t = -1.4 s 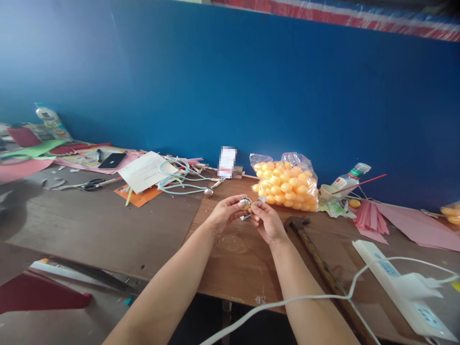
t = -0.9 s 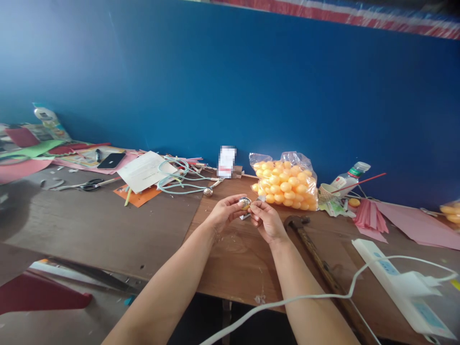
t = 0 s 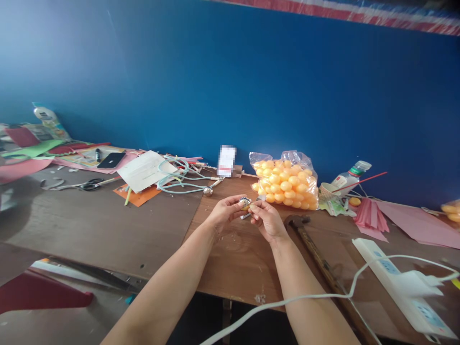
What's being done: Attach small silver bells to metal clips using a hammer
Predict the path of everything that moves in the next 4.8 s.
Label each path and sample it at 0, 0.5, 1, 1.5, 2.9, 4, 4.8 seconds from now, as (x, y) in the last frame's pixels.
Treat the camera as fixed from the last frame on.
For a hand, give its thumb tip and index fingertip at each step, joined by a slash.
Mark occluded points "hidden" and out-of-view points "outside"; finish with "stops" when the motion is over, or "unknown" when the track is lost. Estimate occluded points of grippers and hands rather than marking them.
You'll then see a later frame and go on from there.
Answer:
wooden-handled claw hammer: (316, 253) (316, 253) (316, 253) (316, 253) (318, 274) (277, 264) (318, 264)
small yellow ball with silver studs: (245, 203) (245, 204) (244, 204) (246, 204) (243, 202) (243, 201) (235, 197)
left hand: (244, 203)/(247, 196) (245, 203)/(247, 197) (245, 203)/(247, 197) (244, 202)/(246, 197) (238, 198)/(241, 197) (239, 199)/(243, 199) (231, 194)/(234, 195)
right hand: (252, 206)/(253, 207) (251, 206)/(253, 207) (250, 206)/(253, 208) (254, 201)/(251, 206) (301, 245)/(301, 253) (272, 247)/(264, 238) (310, 256)/(314, 255)

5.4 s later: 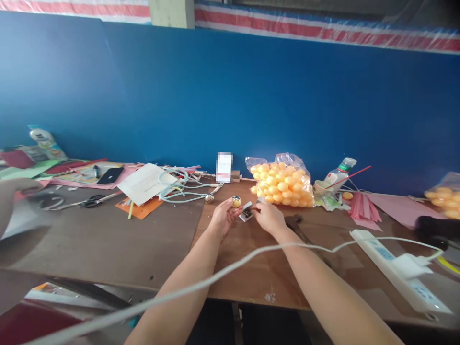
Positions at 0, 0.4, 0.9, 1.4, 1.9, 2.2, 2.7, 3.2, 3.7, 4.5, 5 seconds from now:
left hand: (233, 199)/(236, 200) (233, 199)/(235, 198) (234, 200)/(236, 199) (236, 201)/(238, 200) (237, 202)/(240, 200) (237, 202)/(241, 201) (238, 201)/(242, 198) (239, 202)/(243, 199) (239, 202)/(243, 200) (243, 203)/(243, 200) (245, 203)/(244, 200)
right hand: (253, 211)/(250, 211) (246, 210)/(245, 213) (249, 208)/(250, 211) (252, 204)/(250, 207) (254, 203)/(252, 202) (254, 203)/(252, 202) (255, 202)/(256, 200) (252, 204)/(253, 205) stops

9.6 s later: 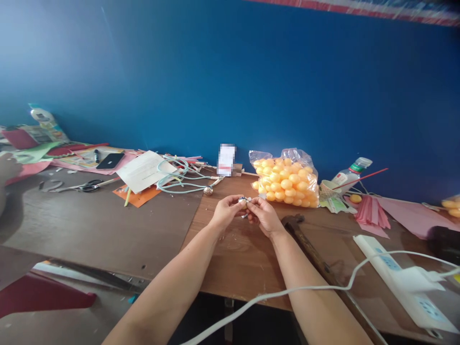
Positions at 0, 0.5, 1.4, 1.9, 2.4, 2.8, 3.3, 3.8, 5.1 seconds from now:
wooden-handled claw hammer: (313, 253) (313, 253) (313, 266) (275, 261) (275, 262) (280, 262) (316, 259) (310, 255) (310, 255)
small yellow ball with silver studs: (242, 202) (240, 198) (243, 201) (242, 201) (242, 201) (242, 201) (235, 195) (235, 196) (240, 200)
left hand: (247, 201)/(245, 198) (236, 194)/(241, 196) (240, 197)/(242, 197) (240, 198)/(244, 197) (240, 197)/(243, 195) (239, 195)/(241, 195) (232, 193)/(234, 193) (232, 193)/(233, 194) (236, 196)/(241, 193)
right hand: (248, 203)/(251, 206) (268, 196)/(269, 200) (300, 250)/(297, 251) (265, 241)/(262, 238) (264, 240)/(261, 236) (270, 240)/(267, 236) (308, 252)/(309, 249) (263, 216)/(259, 216) (255, 205)/(253, 207)

